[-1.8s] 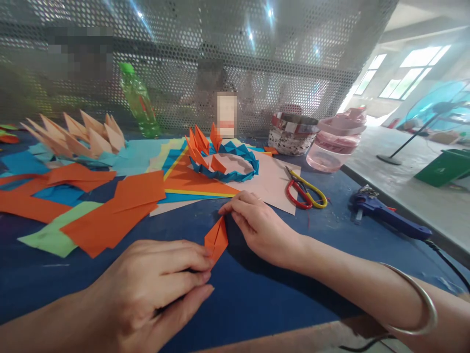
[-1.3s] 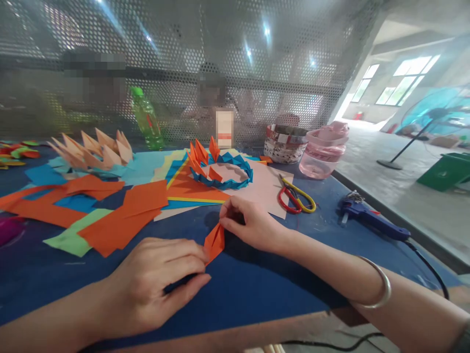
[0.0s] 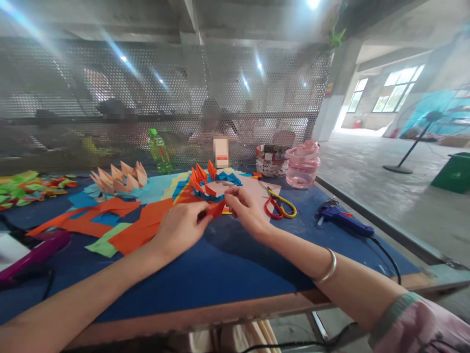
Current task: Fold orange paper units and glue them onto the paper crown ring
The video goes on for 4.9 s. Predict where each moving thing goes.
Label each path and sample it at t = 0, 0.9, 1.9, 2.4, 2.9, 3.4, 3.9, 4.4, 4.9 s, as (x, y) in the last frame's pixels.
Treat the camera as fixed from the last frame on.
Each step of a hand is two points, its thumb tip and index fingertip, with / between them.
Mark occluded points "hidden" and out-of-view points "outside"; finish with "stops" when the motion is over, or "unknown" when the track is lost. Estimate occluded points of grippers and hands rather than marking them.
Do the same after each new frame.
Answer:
folded orange paper unit: (217, 209) (208, 205) (200, 202) (188, 203) (179, 200) stops
blue hot glue gun: (342, 218) (342, 218) (338, 215) (302, 192) (200, 208) (204, 214) stops
left hand: (215, 217)/(211, 218) (212, 209)/(212, 204) (197, 197)/(197, 196) (190, 191)/(193, 194) (180, 191)/(180, 195) (183, 196)/(177, 200) stops
right hand: (227, 196)/(226, 196) (214, 220)/(219, 226) (333, 216)/(333, 206) (294, 201)/(296, 199) (197, 216)/(198, 206) (203, 225)/(213, 223) stops

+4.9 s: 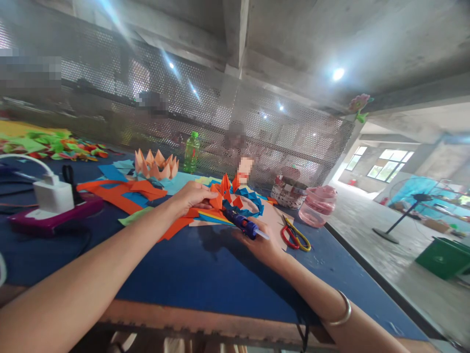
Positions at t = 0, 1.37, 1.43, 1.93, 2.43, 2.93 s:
folded orange paper unit: (217, 198) (215, 200) (215, 200) (215, 199) (215, 195) (214, 187)
blue hot glue gun: (241, 222) (243, 225) (243, 225) (272, 220) (335, 254) (345, 265)
left hand: (223, 196)/(218, 197) (223, 193)/(217, 194) (223, 193)/(217, 194) (218, 186)/(217, 187) (217, 183)/(217, 184) (218, 182)/(215, 181)
right hand: (234, 233)/(241, 232) (236, 234)/(239, 230) (236, 234)/(240, 231) (262, 227)/(271, 222) (329, 258)/(345, 264) (251, 218)/(250, 207)

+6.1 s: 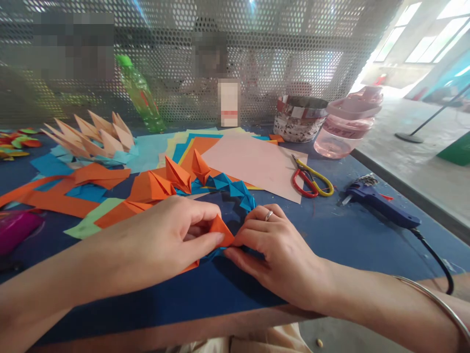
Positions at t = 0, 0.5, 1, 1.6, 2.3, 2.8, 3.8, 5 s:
folded orange paper unit: (221, 232) (219, 238) (217, 243) (228, 246) (221, 245) (218, 246) (218, 247) (210, 242)
blue and orange paper crown ring: (207, 211) (208, 209) (204, 213) (200, 209) (197, 206) (194, 207) (194, 206) (194, 215)
left hand: (228, 234)/(210, 249) (224, 244)/(214, 259) unknown
right hand: (226, 250)/(236, 255) (227, 250)/(234, 256) (228, 251)/(234, 255) (227, 254)/(236, 255) (221, 261)/(233, 258) (219, 260)/(233, 259) (219, 262)/(231, 254) (230, 195)/(238, 200)

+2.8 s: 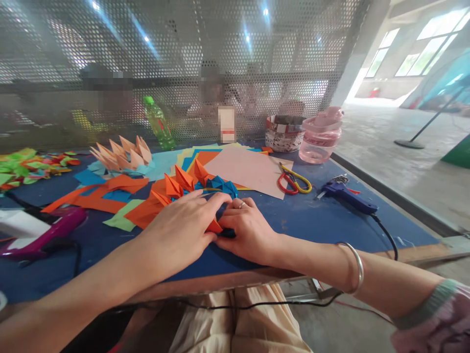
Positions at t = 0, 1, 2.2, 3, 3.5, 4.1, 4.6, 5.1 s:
blue and orange paper crown ring: (198, 197) (200, 198) (196, 209) (229, 168) (232, 172) (224, 169) stops
left hand: (211, 227)/(228, 207) (209, 223)/(232, 196) (168, 170)/(160, 177) (183, 142)/(185, 152) (177, 171)/(177, 175) (168, 196)/(171, 186) (159, 202)/(171, 179) unknown
right hand: (215, 239)/(226, 238) (215, 240)/(224, 235) (225, 193)/(232, 198) (247, 169)/(249, 165) (251, 164)/(251, 171) (237, 178)/(231, 169) (224, 202)/(214, 195) (224, 203)/(226, 209)

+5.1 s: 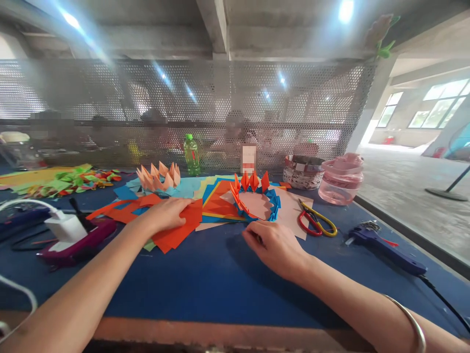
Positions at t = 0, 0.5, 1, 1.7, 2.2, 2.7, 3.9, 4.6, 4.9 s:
orange paper sheet: (189, 213) (189, 213) (188, 210) (186, 204) (232, 219) (232, 219) (240, 223) stops
right hand: (246, 233)/(246, 240) (247, 232)/(246, 234) (250, 226)/(250, 234) (249, 229)/(247, 235) (245, 219)/(241, 223) (257, 218)/(251, 203) (249, 216)/(255, 217) (246, 217)/(255, 227) (248, 214)/(258, 226)

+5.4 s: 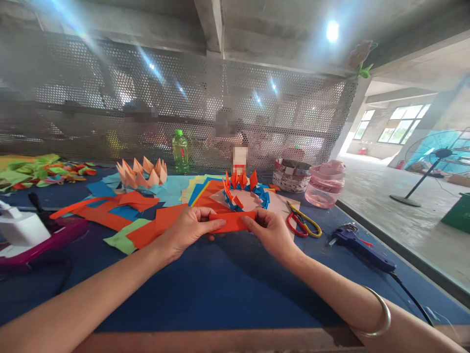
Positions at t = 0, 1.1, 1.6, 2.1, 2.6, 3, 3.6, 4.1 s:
orange paper sheet: (232, 222) (232, 220) (235, 221) (234, 221) (235, 221) (235, 219) (239, 215) (237, 218)
left hand: (232, 224)/(221, 228) (230, 222)/(222, 226) (232, 223)/(223, 227) (234, 233)/(232, 225) (235, 234)/(234, 230) (235, 233)/(233, 229) (233, 231)/(217, 232) (234, 232)/(234, 228)
right hand: (241, 216)/(250, 228) (234, 227)/(236, 221) (235, 231)/(238, 214) (236, 233)/(239, 215) (235, 233)/(239, 215) (236, 230)/(241, 213) (241, 224)/(246, 209) (238, 229)/(243, 212)

